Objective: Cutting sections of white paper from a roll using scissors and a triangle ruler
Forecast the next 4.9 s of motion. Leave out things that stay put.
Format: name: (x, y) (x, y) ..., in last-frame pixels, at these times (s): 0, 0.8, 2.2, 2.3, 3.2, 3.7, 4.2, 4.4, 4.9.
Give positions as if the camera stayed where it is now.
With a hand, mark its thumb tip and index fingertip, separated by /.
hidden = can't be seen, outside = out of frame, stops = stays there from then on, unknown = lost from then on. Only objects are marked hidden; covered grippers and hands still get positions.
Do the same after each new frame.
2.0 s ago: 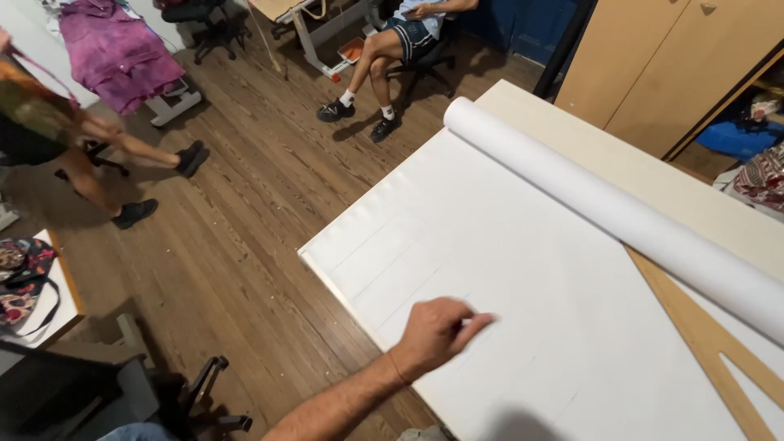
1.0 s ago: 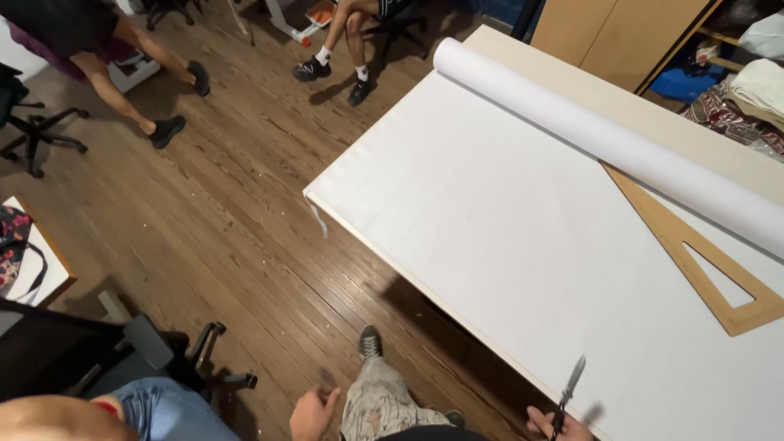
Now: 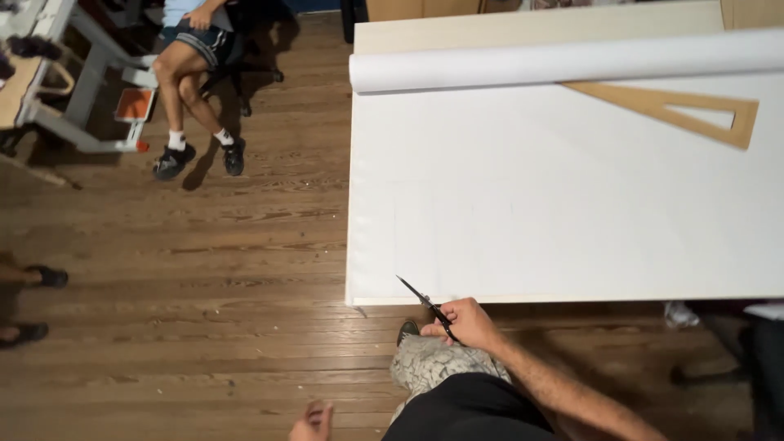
black-handled scissors: (428, 305) (336, 258) (347, 326) (349, 325) (349, 325) (350, 321) (350, 321) (351, 320) (345, 316)
left hand: (330, 405)/(323, 406) (251, 269)/(252, 262) (347, 314)/(350, 319) (347, 314)/(349, 319) (349, 322)/(351, 326) (347, 323)/(351, 325) (346, 323)/(349, 327) stops
right hand: (422, 334)/(436, 331) (316, 248)/(352, 229) (333, 328)/(337, 353) (335, 327)/(339, 352) (335, 328)/(340, 350) (336, 327)/(341, 348) (335, 325)/(342, 347) (336, 327)/(343, 347) (329, 320)/(336, 340)

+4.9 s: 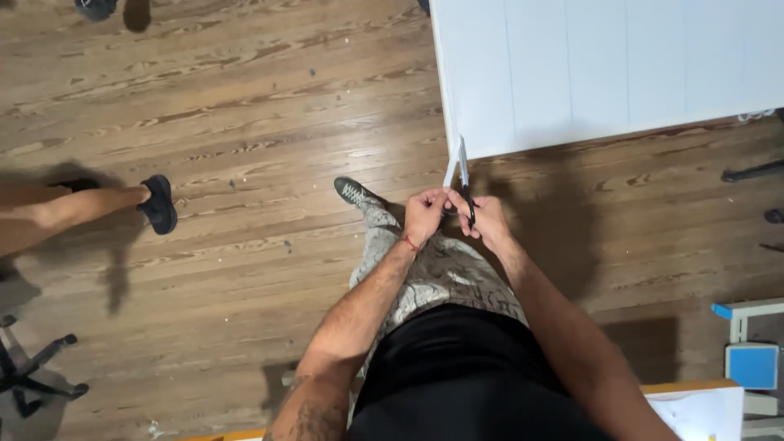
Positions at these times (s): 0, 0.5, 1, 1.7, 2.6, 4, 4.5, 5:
black-handled scissors: (466, 184) (464, 173) (463, 154) (461, 130) (458, 103) (453, 59) (453, 38) (451, 21)
thin white paper strip: (451, 170) (447, 170) (445, 169) (440, 166) (436, 161) (434, 143) (431, 135) (430, 130)
left hand: (446, 190)/(450, 196) (444, 192)/(448, 199) (443, 192)/(447, 196) (438, 194)/(443, 195) (434, 197)/(439, 199) (431, 198)/(435, 200) (427, 201)/(432, 204) (425, 201)/(431, 204)
right hand: (447, 192)/(458, 213) (449, 182)/(459, 203) (447, 166)/(457, 188) (443, 140)/(455, 164) (438, 113)/(451, 141) (434, 64)/(446, 96) (432, 44)/(445, 75) (432, 25)/(445, 59)

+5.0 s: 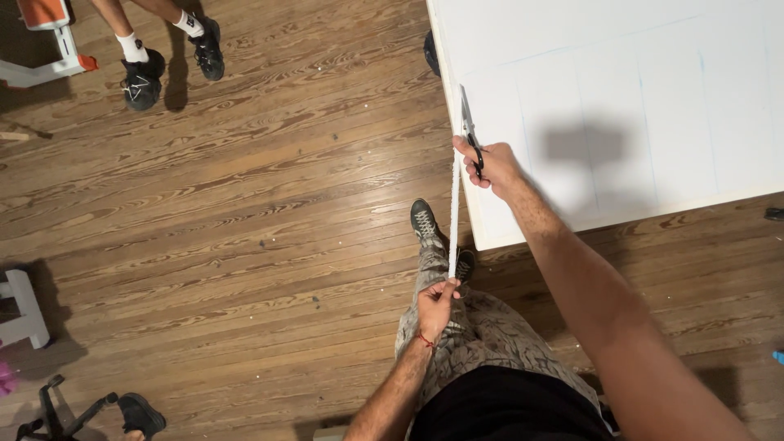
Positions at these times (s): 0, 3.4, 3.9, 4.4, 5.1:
black-handled scissors: (470, 131) (441, 365) (408, 263) (407, 168) (363, 68)
thin white paper strip: (454, 220) (431, 109) stops
right hand: (452, 137)/(466, 162) (396, 346)/(413, 356) (369, 248)/(377, 268) (375, 155)/(384, 168) (349, 50)/(337, 68)

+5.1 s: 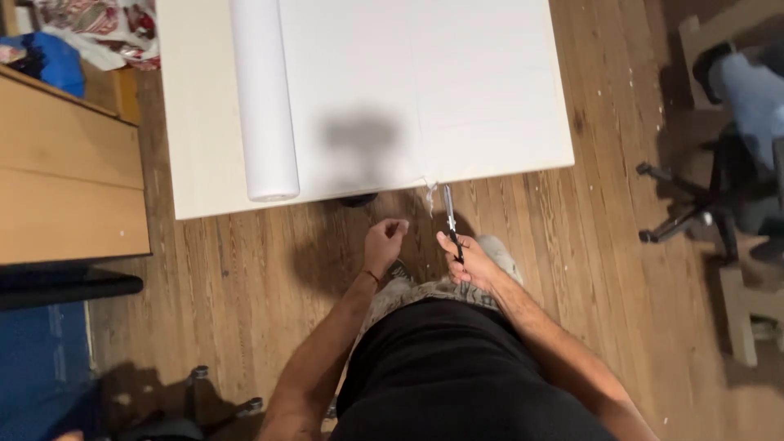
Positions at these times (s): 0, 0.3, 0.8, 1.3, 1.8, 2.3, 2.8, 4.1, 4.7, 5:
black-handled scissors: (452, 225) (439, 223) (440, 210) (436, 207) (434, 207) (430, 205) (429, 202) (461, 199) (436, 208) (376, 135)
left hand: (406, 222)/(406, 227) (410, 194)/(411, 202) (412, 174)/(415, 189) (403, 212)/(402, 222) (392, 221)/(390, 218) (419, 181)/(419, 176) (416, 181)/(419, 176) (431, 179)/(425, 166) (443, 197)/(446, 187) (387, 134)/(382, 128)
right hand: (439, 235)/(446, 248) (425, 225)/(431, 240) (424, 218)/(430, 233) (421, 213)/(428, 231) (420, 211)/(426, 231) (415, 211)/(422, 230) (415, 214)/(425, 233) (446, 212)/(455, 223) (427, 232)/(431, 215) (406, 186)/(408, 164)

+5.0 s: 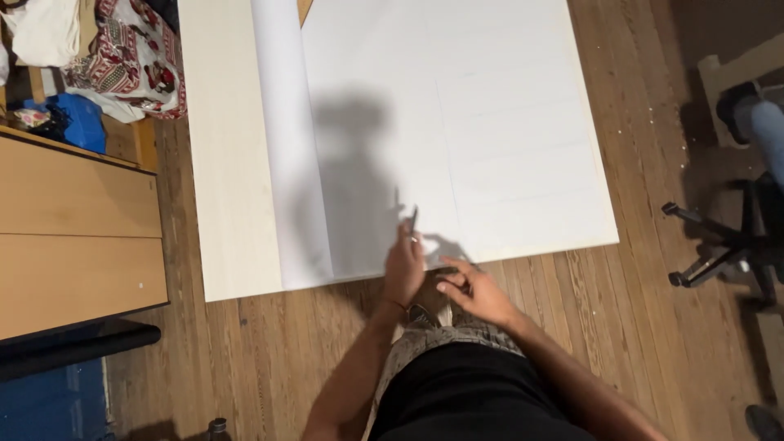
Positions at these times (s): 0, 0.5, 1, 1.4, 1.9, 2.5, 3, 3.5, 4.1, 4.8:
black-handled scissors: (410, 235) (425, 162) (468, 217) (502, 307) (470, 294) (416, 194) (366, 153) stops
wooden triangle ruler: (304, 7) (304, 7) (304, 7) (304, 7) (304, 7) (304, 7) (304, 7) outside outside (536, 113)
left hand: (422, 236)/(415, 224) (428, 162)/(436, 173) (491, 225)/(487, 217) (467, 281)/(466, 275) (455, 263)/(457, 254) (377, 214)/(372, 205) (353, 159)/(339, 149) (355, 158)/(341, 149) (355, 153)/(341, 142) (370, 168)/(347, 154)
right hand: (442, 285)/(442, 258) (460, 213)/(456, 211) (469, 264)/(471, 257) (483, 321)/(489, 330) (459, 302)/(466, 323) (416, 221)/(428, 215) (352, 95)/(357, 90) (320, 23)/(318, 0) (439, 35)/(456, 11) (648, 128)/(666, 167)

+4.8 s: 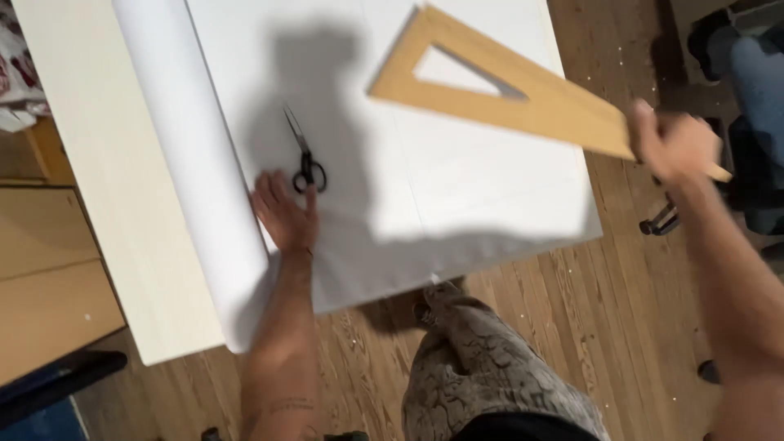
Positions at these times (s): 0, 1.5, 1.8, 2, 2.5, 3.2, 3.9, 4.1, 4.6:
wooden triangle ruler: (502, 92) (526, 297) (526, 265) (530, 265) (557, 258) (597, 237) (538, 273) stops
left hand: (311, 187)/(278, 173) (451, 290)/(456, 315) (451, 288)/(457, 315) (454, 289)/(459, 315) (454, 291)/(461, 303) (458, 283)/(461, 313) (445, 296)/(450, 308) (448, 293)/(450, 320) (451, 291)/(453, 319)

